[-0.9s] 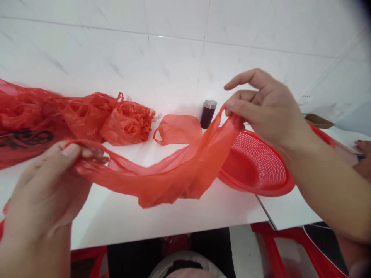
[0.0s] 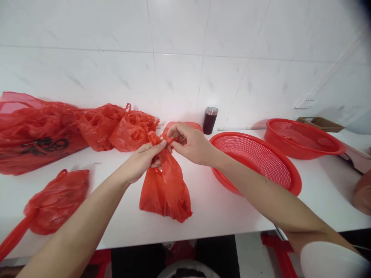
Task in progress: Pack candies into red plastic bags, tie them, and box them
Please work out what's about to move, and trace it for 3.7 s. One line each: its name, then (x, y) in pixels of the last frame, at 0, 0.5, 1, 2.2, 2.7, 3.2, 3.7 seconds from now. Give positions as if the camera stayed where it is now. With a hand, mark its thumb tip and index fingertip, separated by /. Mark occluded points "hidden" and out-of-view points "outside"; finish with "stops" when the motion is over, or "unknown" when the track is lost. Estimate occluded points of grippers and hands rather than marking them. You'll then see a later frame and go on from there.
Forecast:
red plastic bag: (165, 188) (170, 181) (167, 184) (169, 179) (161, 181) (174, 179) (117, 151)
left hand: (167, 142)/(160, 158) (159, 164)/(163, 164) (147, 173)/(150, 180) (153, 168)/(153, 173) (134, 172)/(135, 180) (169, 172)/(171, 172) (101, 144)/(108, 144)
right hand: (175, 146)/(169, 142) (172, 149)/(165, 147) (187, 156)/(191, 163) (186, 171)/(187, 169) (178, 173)/(187, 168) (184, 167)/(193, 169) (183, 166)/(190, 168)

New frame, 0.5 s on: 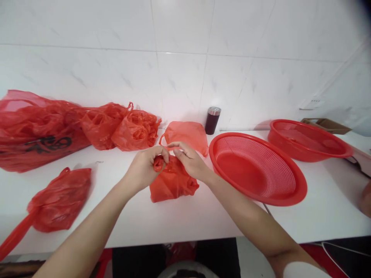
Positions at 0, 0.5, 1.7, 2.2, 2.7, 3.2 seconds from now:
red plastic bag: (172, 181) (169, 184) (171, 179) (163, 180) (176, 178) (119, 150)
left hand: (162, 164)/(166, 164) (149, 172)/(152, 180) (155, 167)/(155, 172) (136, 171)/(137, 179) (171, 172)/(173, 171) (103, 143)/(111, 143)
right hand: (174, 149)/(168, 146) (190, 156)/(193, 163) (187, 171)/(189, 168) (180, 173)/(189, 167) (186, 166)/(195, 169) (185, 166)/(192, 168)

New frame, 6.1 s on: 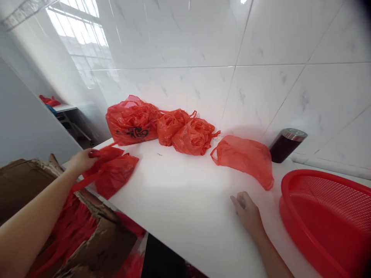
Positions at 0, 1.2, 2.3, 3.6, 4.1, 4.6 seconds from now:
translucent red plastic bag: (245, 158) (245, 158) (245, 158) (245, 158) (245, 154) (223, 172)
filled red bag with long handles: (113, 171) (118, 168) (184, 172) stops
red plastic colander: (330, 224) (330, 224) (330, 224) (330, 224) outside outside
left hand: (101, 157)/(97, 153) (116, 162)/(108, 163) (147, 158)/(145, 151) (229, 223)/(229, 207) (231, 166)/(225, 157) (226, 205)/(219, 202)
right hand: (232, 197)/(239, 205) (232, 198)/(240, 206) (231, 200)/(237, 206) outside outside unknown

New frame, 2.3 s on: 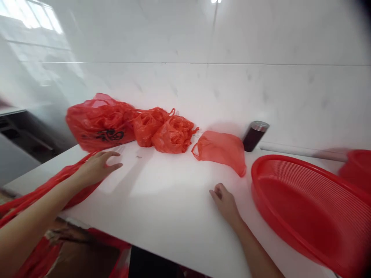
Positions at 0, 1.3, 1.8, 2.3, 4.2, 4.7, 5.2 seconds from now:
translucent red plastic bag: (221, 150) (221, 150) (222, 148) (202, 168) hidden hidden (254, 251)
red plastic colander: (310, 212) (310, 212) (330, 208) outside stops
red plastic colander: (356, 168) (356, 168) (356, 168) hidden (327, 203) stops
red candy packet with white label: hidden hidden hidden hidden (287, 195) (281, 187) (290, 174)
left hand: (122, 164)/(119, 156) (211, 214)/(211, 199) (210, 160)/(205, 152) (206, 199)/(200, 196) unknown
right hand: (211, 192)/(217, 197) outside (358, 272)/(348, 252) unknown

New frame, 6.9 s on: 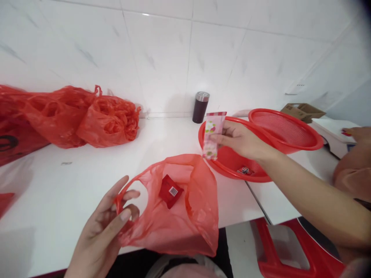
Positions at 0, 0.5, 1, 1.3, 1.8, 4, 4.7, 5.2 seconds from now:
translucent red plastic bag: (174, 207) (171, 217) (173, 218) (168, 218) (158, 206) (140, 203) (130, 224) (105, 227)
long pink snack packet: (213, 135) (171, 198) (171, 198) (171, 198) (171, 198) (171, 198) hidden hidden
dark red patterned candy packet: (245, 171) (245, 171) (220, 148) (167, 186) (161, 194) hidden hidden hidden
left hand: (133, 205)/(126, 180) (126, 204)/(120, 175) (136, 204)/(127, 171) (132, 205)/(118, 164) (96, 201)/(100, 181) (144, 177)/(147, 141) (148, 167)/(146, 179) (126, 159)/(142, 176)
right hand: (209, 141)/(205, 139) (225, 158)/(221, 150) (212, 161)/(216, 154) (177, 194)/(166, 183) (212, 209)/(216, 210) (137, 168)/(131, 143) (94, 166)/(74, 158) (131, 218)/(100, 239)

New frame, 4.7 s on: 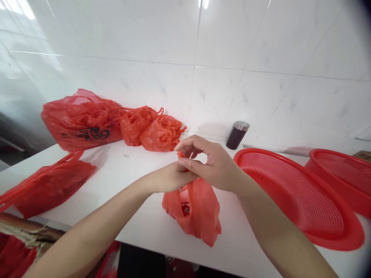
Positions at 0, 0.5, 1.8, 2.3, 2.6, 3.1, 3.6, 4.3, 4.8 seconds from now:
translucent red plastic bag: (194, 208) (181, 203) (185, 198) (191, 192) (189, 193) (188, 190) (186, 192) (182, 201) (184, 207)
left hand: (206, 173)/(200, 182) (195, 163)/(199, 178) (163, 184)/(168, 184) (183, 173)/(183, 177) (173, 175)/(173, 179) (174, 176)/(172, 181) (171, 175)/(171, 178) (160, 179)/(161, 174) (184, 189)/(182, 190)
right hand: (185, 161)/(177, 154) (200, 203)/(190, 205) (192, 194)/(201, 183) (208, 189)/(204, 181) (213, 190)/(206, 182) (212, 192)/(207, 179) (201, 191)/(206, 181) (211, 183)/(209, 187) (212, 183)/(212, 184)

